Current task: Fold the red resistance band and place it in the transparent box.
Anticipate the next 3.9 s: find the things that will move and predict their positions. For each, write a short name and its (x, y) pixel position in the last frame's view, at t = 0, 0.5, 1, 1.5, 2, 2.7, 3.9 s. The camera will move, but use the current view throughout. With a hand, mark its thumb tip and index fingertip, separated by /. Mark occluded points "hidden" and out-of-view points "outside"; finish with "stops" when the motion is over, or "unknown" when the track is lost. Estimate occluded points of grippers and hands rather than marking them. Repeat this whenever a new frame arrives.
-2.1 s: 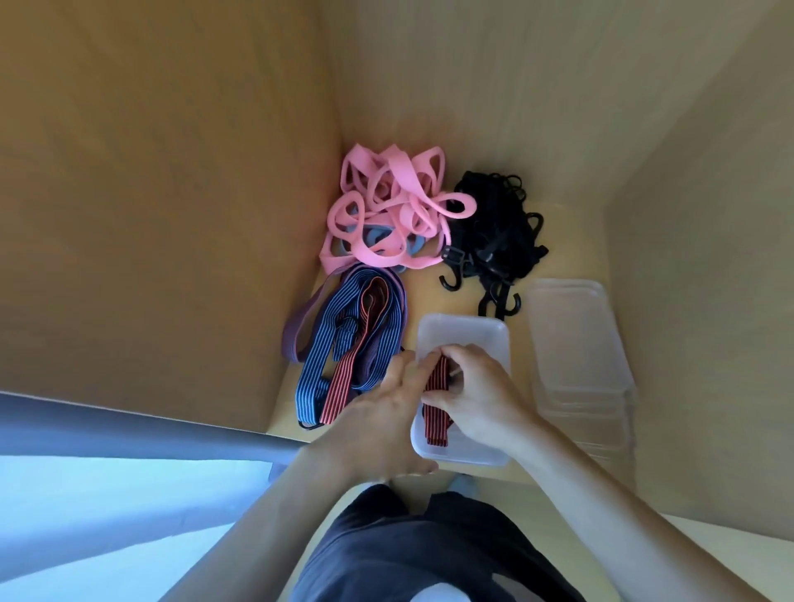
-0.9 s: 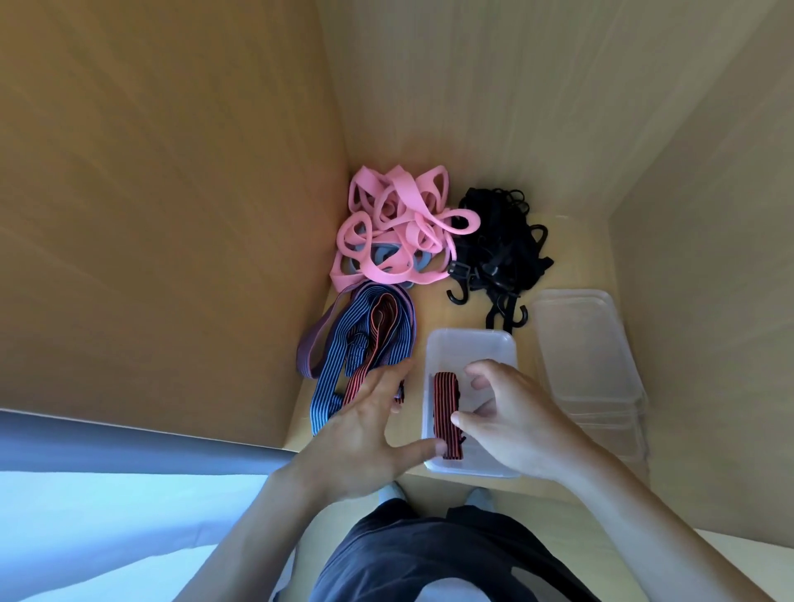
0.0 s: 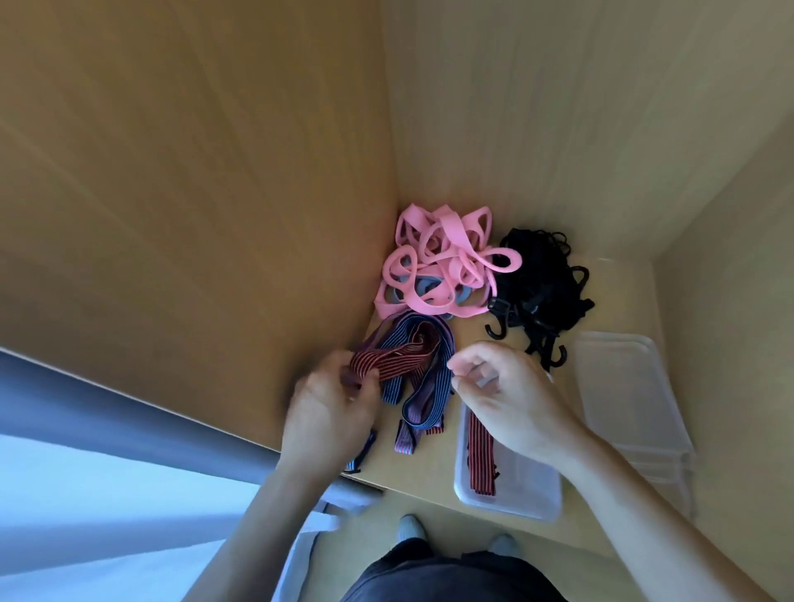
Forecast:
red and black striped resistance band: (397, 359) (411, 262) (452, 106) outside outside outside (669, 0)
left hand: (373, 371)/(368, 377) (410, 184)/(408, 183) outside outside outside outside outside
right hand: (456, 378)/(447, 370) (419, 297)/(421, 244) (442, 151)/(441, 143) outside/(552, 36) outside (631, 47)/(627, 31) (581, 119)/(575, 103)

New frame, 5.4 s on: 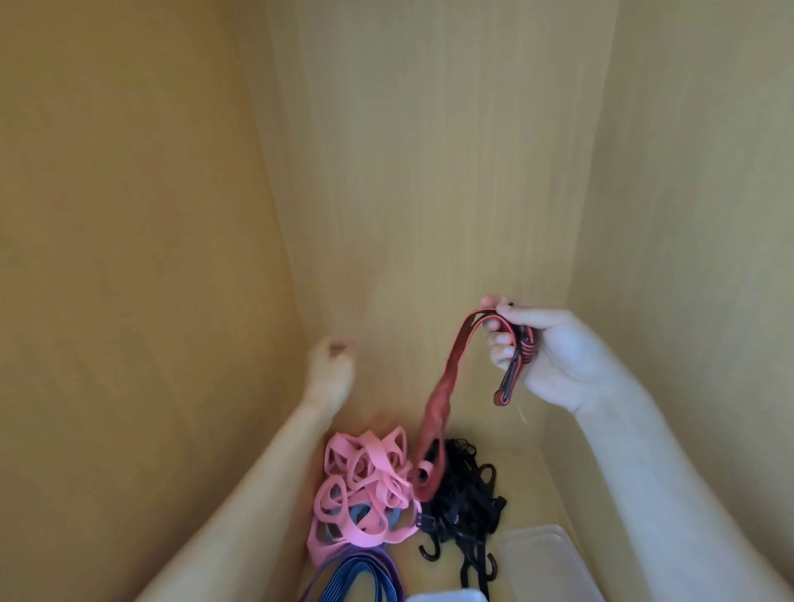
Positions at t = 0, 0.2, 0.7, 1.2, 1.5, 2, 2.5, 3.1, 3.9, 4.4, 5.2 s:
red and black striped resistance band: (457, 362) (483, 403) (473, 375) (471, 438) (465, 412) (476, 369) (484, 351) (487, 359) (459, 357) (461, 364) (470, 378)
left hand: (349, 353)/(356, 346) (419, 336)/(425, 319) (470, 383)/(470, 376) (453, 354)/(458, 371) (441, 316)/(450, 318) (454, 269)/(446, 268) (431, 252)/(436, 247) (450, 268)/(465, 259) (462, 278)/(468, 280) (465, 296)/(471, 302) (470, 324)/(478, 309)
right hand: (492, 315)/(475, 311) (493, 338)/(458, 324) (477, 345)/(463, 330) (482, 349)/(450, 340) (453, 357)/(439, 331) (458, 297)/(452, 291) (482, 277)/(475, 283) (474, 279)/(479, 289) (465, 260)/(474, 245) (463, 260)/(465, 247) (473, 268)/(459, 247)

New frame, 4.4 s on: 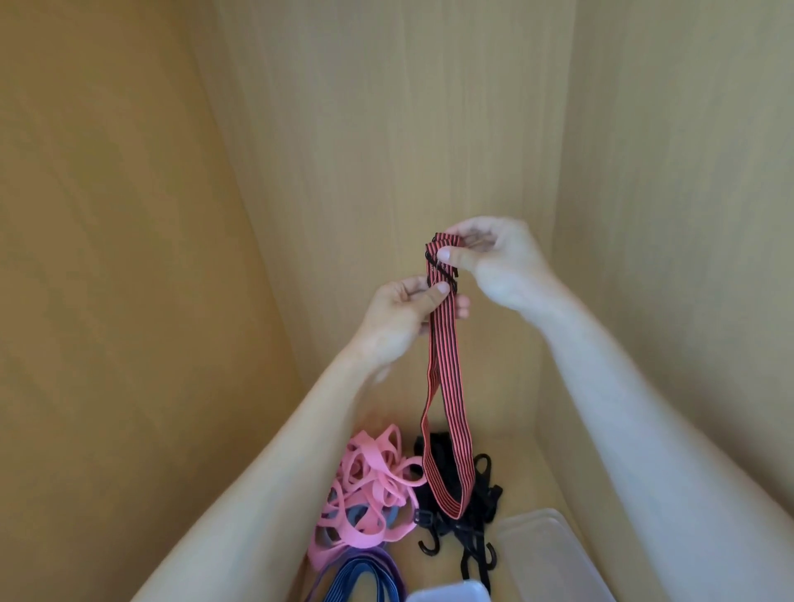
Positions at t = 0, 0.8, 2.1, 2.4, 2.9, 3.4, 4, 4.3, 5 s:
red and black striped resistance band: (445, 354) (453, 367) (425, 390) (424, 386) (423, 377) (415, 384) (409, 409) (406, 403) (414, 399)
left hand: (444, 288)/(451, 293) (450, 314)/(458, 300) (424, 322)/(429, 317) unknown

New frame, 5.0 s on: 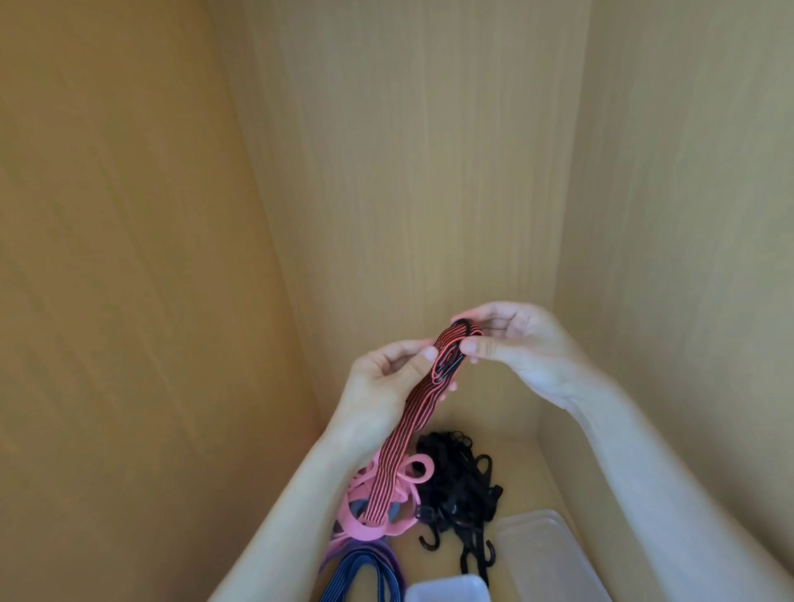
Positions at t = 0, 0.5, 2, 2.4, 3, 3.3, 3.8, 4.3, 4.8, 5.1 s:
red and black striped resistance band: (422, 400) (412, 411) (426, 451) (423, 448) (417, 445) (420, 441) (417, 439) (419, 440) (409, 422) (403, 419)
left hand: (432, 350)/(444, 349) (422, 360)/(437, 359) (404, 396)/(413, 393) unknown

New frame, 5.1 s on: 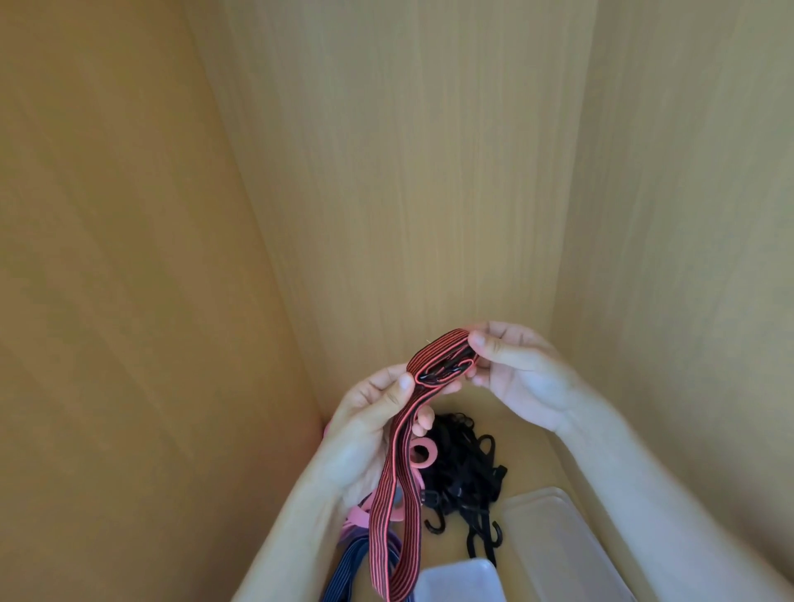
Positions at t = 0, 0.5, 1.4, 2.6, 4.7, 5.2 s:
red and black striped resistance band: (407, 412) (407, 413) (425, 435) (416, 440) hidden (444, 550)
left hand: (413, 378)/(438, 369) (411, 378)/(435, 370) (431, 412)/(440, 420) (432, 416)/(440, 404) unknown
right hand: (465, 341)/(454, 348) (455, 368)/(446, 349) (431, 369)/(435, 342) (436, 396)/(424, 381) unknown

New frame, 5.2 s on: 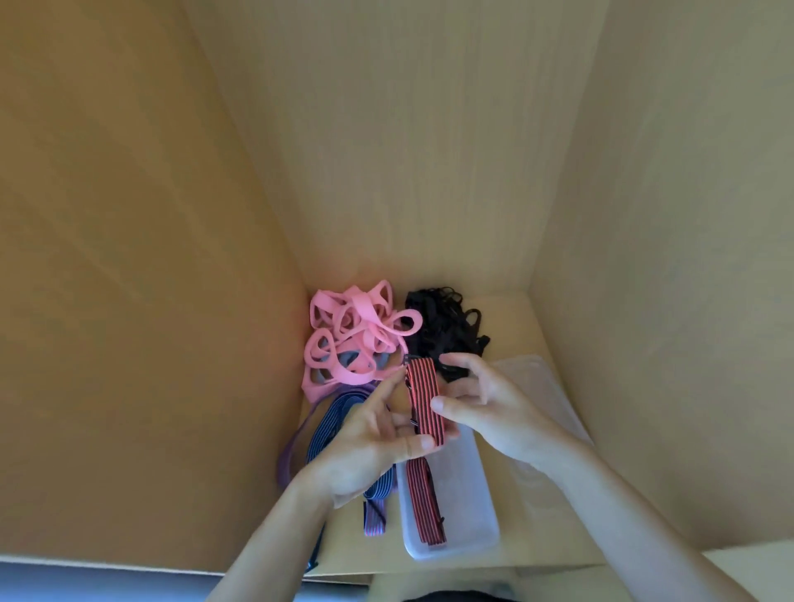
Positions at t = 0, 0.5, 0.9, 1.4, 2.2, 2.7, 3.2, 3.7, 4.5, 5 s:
red and black striped resistance band: (424, 501) (424, 501) (402, 501) (387, 505) hidden hidden (396, 500) (404, 497) (416, 502) (415, 499)
red and black striped resistance band: (424, 401) (443, 458) (442, 482) (448, 486) (438, 492) (445, 501) (448, 501) (447, 497) (453, 497) (456, 497)
left hand: (439, 447)/(422, 373) (429, 500)/(401, 426) (461, 574)/(425, 426) (463, 562)/(432, 435) (462, 547)/(434, 439) (467, 559)/(440, 453) (444, 529)/(445, 448) (447, 531)/(448, 444) (450, 530)/(450, 445) (449, 523)/(444, 432)
right hand: (433, 405)/(436, 362) (445, 460)/(442, 425) (440, 482)/(443, 431) (445, 491)/(454, 448) (434, 501)/(446, 456) (453, 496)/(452, 488) (448, 487)/(449, 487) (452, 494)/(451, 470) (447, 487)/(448, 476) (463, 488)/(458, 475)

